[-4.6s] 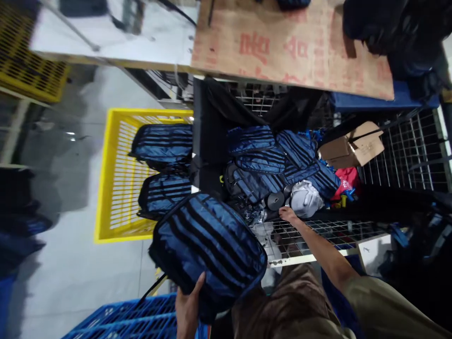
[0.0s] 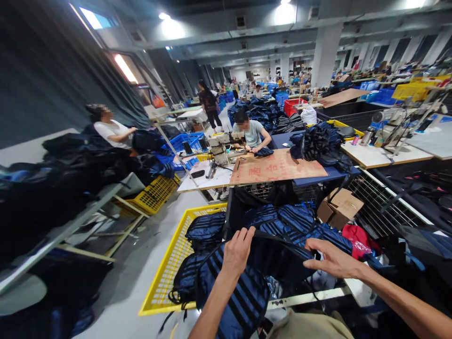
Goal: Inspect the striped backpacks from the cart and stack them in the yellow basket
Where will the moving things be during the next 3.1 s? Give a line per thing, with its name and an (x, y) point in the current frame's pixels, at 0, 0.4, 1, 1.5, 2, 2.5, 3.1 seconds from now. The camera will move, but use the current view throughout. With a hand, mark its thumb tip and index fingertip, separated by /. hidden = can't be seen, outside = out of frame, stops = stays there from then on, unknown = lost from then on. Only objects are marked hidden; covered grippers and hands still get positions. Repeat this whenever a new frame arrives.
navy backpack with black stripes: (279, 259) (284, 243) (312, 257) (292, 249) (284, 256) (270, 266) (244, 266)
left hand: (245, 237)/(253, 227) (254, 245)/(260, 236) (271, 281)/(264, 281) (229, 243)/(230, 240) (259, 253)/(267, 248) (234, 253)/(234, 248) (194, 274)/(192, 275)
right hand: (303, 263)/(310, 258) (313, 227)/(313, 228) (333, 211)/(326, 206) (335, 220)/(328, 220) (308, 250)/(296, 244) (290, 249)/(285, 247) (263, 232)/(269, 236)

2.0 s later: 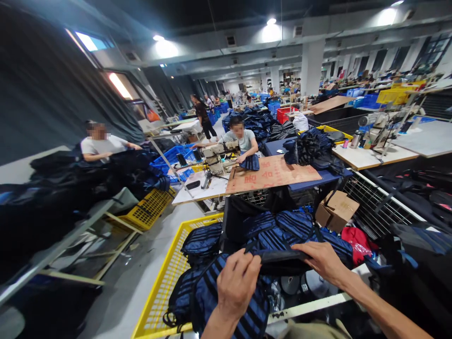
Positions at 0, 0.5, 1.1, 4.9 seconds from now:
navy backpack with black stripes: (279, 262) (265, 274) (239, 277) hidden
left hand: (253, 261)/(261, 254) (229, 262)/(229, 258) (189, 289)/(188, 289) unknown
right hand: (303, 254)/(291, 249) (284, 254)/(281, 253) (258, 239)/(265, 243) (297, 276)/(295, 257)

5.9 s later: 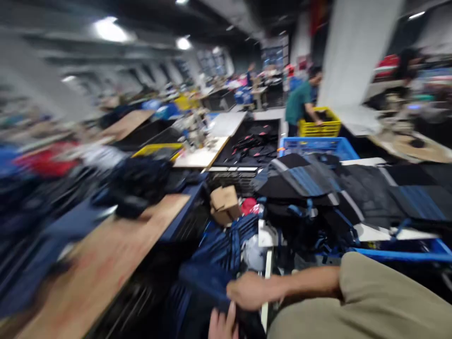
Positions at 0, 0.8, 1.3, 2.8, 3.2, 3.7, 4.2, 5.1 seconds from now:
navy backpack with black stripes: hidden outside outside (207, 299) outside outside outside outside

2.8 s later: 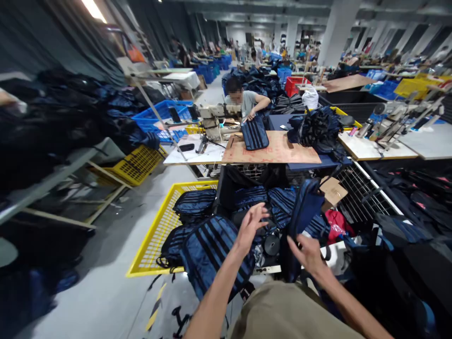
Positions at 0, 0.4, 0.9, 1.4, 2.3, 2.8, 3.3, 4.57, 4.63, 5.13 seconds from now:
navy backpack with black stripes: (302, 221) (272, 228) (299, 244) (277, 233) (254, 267) (263, 245) (227, 235) (211, 252) (211, 251) (205, 259)
left hand: (261, 208)/(263, 206) (297, 210)/(287, 213) (317, 269)/(306, 264) (242, 207)/(249, 206) (264, 234)/(261, 224) (230, 277)/(231, 269) (169, 240)/(190, 234) (207, 252)/(205, 246) (216, 251)/(213, 246) (226, 258)/(221, 247)
right hand: (289, 239)/(296, 251) (283, 262)/(289, 273) (318, 221)/(312, 208) (306, 248)/(312, 244) (298, 213)/(294, 209) (315, 185)/(319, 185) (304, 186)/(306, 183) (258, 261)/(264, 263) (264, 253)/(268, 256) (264, 237)/(266, 236)

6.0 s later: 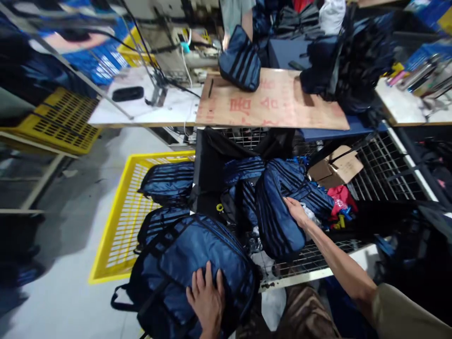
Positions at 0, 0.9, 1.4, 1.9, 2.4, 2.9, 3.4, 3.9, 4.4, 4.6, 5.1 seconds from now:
navy backpack with black stripes: (281, 209) (341, 268) (299, 289) (284, 325) outside outside outside hidden hidden hidden outside
long black fabric strip: hidden hidden hidden hidden outside (429, 306) hidden hidden hidden hidden hidden
left hand: (217, 274)/(208, 262) (265, 278)/(269, 249) (323, 319)/(306, 285) outside outside unknown
right hand: (282, 197)/(281, 206) outside/(404, 245) outside/(322, 303) outside outside outside (351, 273)/(343, 253) (305, 321)/(282, 243) unknown

